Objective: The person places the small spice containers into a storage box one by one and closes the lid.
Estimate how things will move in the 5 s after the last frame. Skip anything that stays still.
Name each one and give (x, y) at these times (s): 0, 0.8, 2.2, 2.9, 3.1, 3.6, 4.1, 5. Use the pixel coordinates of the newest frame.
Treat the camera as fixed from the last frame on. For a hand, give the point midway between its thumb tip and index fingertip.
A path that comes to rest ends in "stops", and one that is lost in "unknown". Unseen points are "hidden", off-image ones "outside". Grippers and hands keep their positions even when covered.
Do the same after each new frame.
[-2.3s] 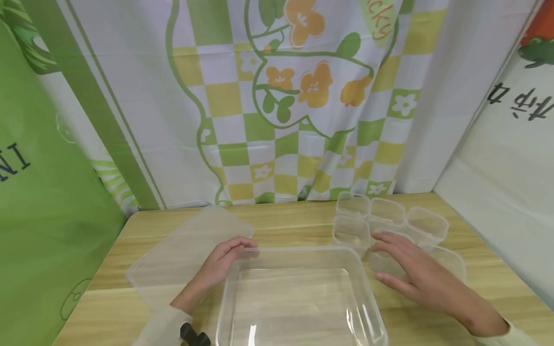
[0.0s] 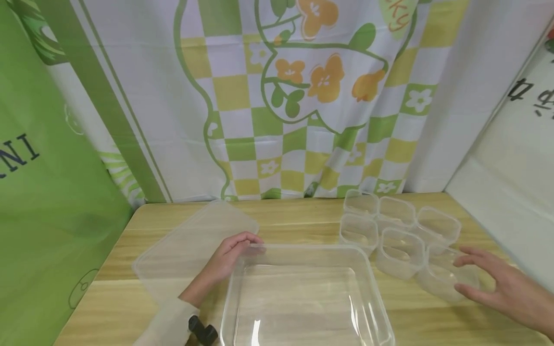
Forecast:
small clear plastic container: (448, 274) (446, 273) (453, 271) (447, 263) (444, 259) (417, 246) (382, 249) (317, 255)
right hand: (455, 274) (458, 273) (476, 284) (473, 277) (469, 272) (440, 260) (396, 255) (334, 263)

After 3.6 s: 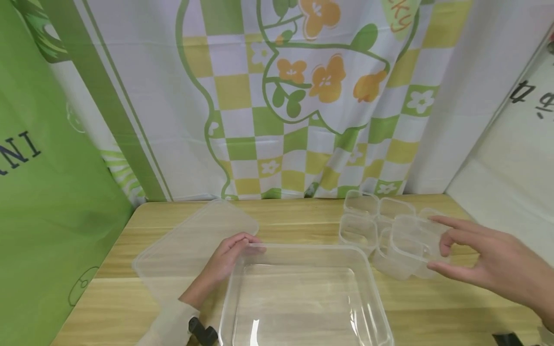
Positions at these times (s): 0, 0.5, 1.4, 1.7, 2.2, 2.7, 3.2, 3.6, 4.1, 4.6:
small clear plastic container: (417, 246) (375, 243) (314, 250) (294, 263) (283, 267) (272, 271) (265, 277) (265, 279) (260, 279) (255, 277)
right hand: (440, 262) (396, 256) (334, 263) (315, 273) (302, 277) (291, 277) (281, 285) (281, 287) (277, 288) (272, 288)

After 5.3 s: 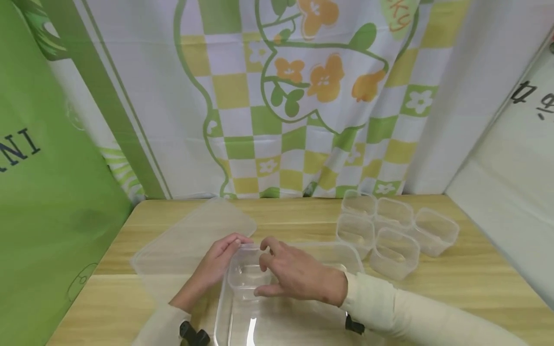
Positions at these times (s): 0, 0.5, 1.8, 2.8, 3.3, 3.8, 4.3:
right hand: (266, 281) (264, 280) (342, 225) (419, 212) (432, 220) (439, 228) (441, 234)

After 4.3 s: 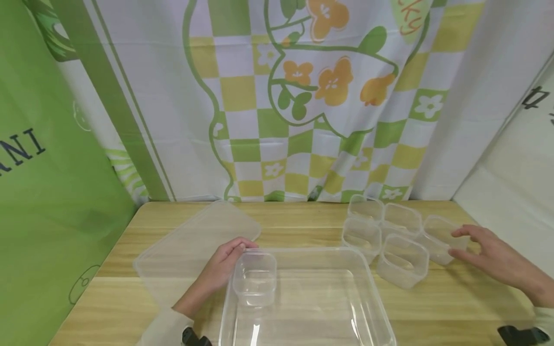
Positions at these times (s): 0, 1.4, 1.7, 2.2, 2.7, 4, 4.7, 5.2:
small clear plastic container: (443, 240) (443, 241) (443, 241) (447, 241) (455, 241) (455, 233) (431, 238) (393, 250)
right hand: (451, 241) (453, 249) (453, 249) (458, 249) (471, 251) (477, 246) (456, 254) (418, 266)

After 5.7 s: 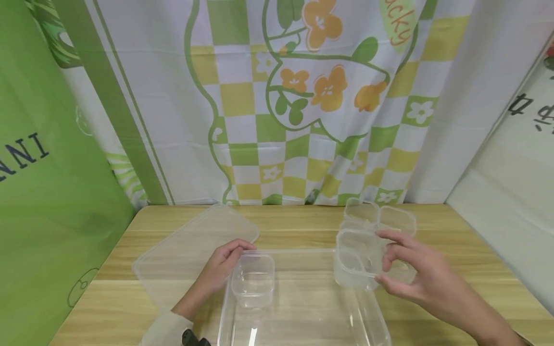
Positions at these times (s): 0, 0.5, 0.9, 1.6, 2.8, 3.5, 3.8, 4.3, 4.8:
small clear plastic container: (359, 259) (334, 271) (318, 286) (295, 308) (276, 325) (267, 324) (261, 323) (257, 323) (253, 325)
right hand: (385, 275) (360, 285) (343, 299) (316, 320) (297, 343) (290, 340) (287, 341) (282, 340) (279, 343)

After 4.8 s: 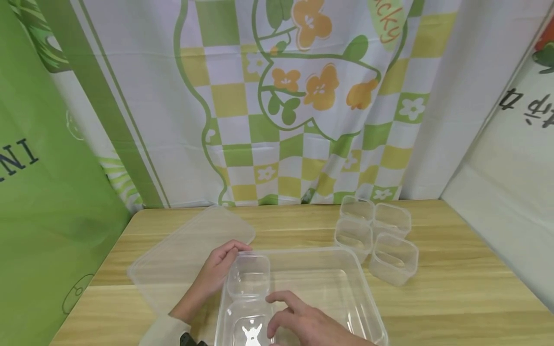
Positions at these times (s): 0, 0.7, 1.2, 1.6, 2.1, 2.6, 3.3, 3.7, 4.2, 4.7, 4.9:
right hand: (275, 343) (270, 334) (274, 322) (292, 316) (335, 281) (361, 263) (388, 248) (399, 245) (407, 256) (411, 267) (412, 268)

